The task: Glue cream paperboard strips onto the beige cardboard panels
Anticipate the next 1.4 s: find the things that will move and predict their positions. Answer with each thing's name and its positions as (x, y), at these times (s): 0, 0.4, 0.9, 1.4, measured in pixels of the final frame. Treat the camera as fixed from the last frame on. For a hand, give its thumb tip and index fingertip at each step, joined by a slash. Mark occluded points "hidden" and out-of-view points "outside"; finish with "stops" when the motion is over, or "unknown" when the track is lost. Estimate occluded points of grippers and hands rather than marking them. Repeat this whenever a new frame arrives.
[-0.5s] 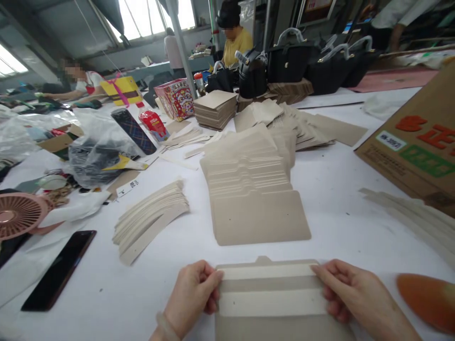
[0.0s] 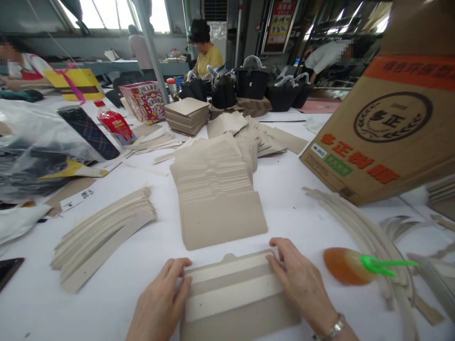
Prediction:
left hand: (187, 278)/(192, 273) (193, 298)/(221, 273) (184, 252)/(187, 238) (190, 245)/(183, 224)
right hand: (274, 255)/(269, 249) (272, 268)/(242, 264) (263, 226)/(264, 215) (262, 224)/(261, 208)

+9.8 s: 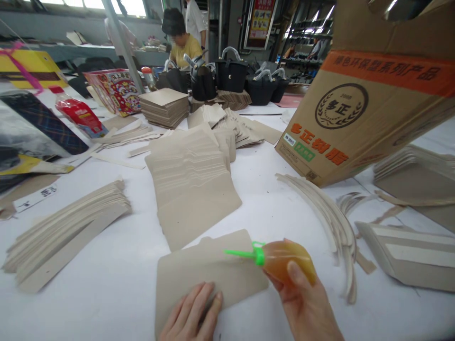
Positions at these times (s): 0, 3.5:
amber glue bottle with green nozzle: (286, 263) (253, 269)
right hand: (293, 261)/(288, 243) (262, 268)/(275, 251)

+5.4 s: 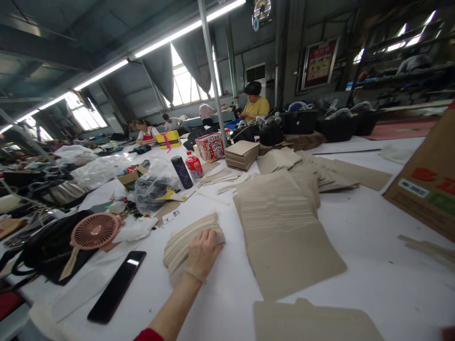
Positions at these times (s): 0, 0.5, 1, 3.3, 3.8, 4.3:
wide cream paperboard strip with holes: (192, 258) (189, 254) (182, 269) outside outside outside
left hand: (219, 244)/(216, 237) (212, 248)/(212, 236) (226, 272)/(238, 260) unknown

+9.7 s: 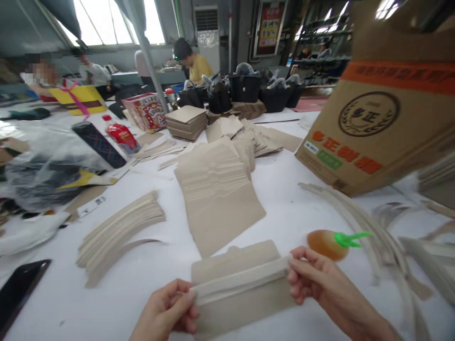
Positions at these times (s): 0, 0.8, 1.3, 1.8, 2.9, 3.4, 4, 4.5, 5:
narrow cream paperboard strip: (242, 283) outside (218, 304) (231, 261) (230, 259) (230, 260) (233, 258) stops
right hand: (289, 257)/(291, 264) (244, 323)/(251, 319) (271, 302)/(282, 316) (268, 242)/(279, 256) (269, 243)/(276, 255) (270, 244)/(276, 255) (272, 245)/(271, 244) (272, 258)/(257, 259) (253, 209)/(255, 199)

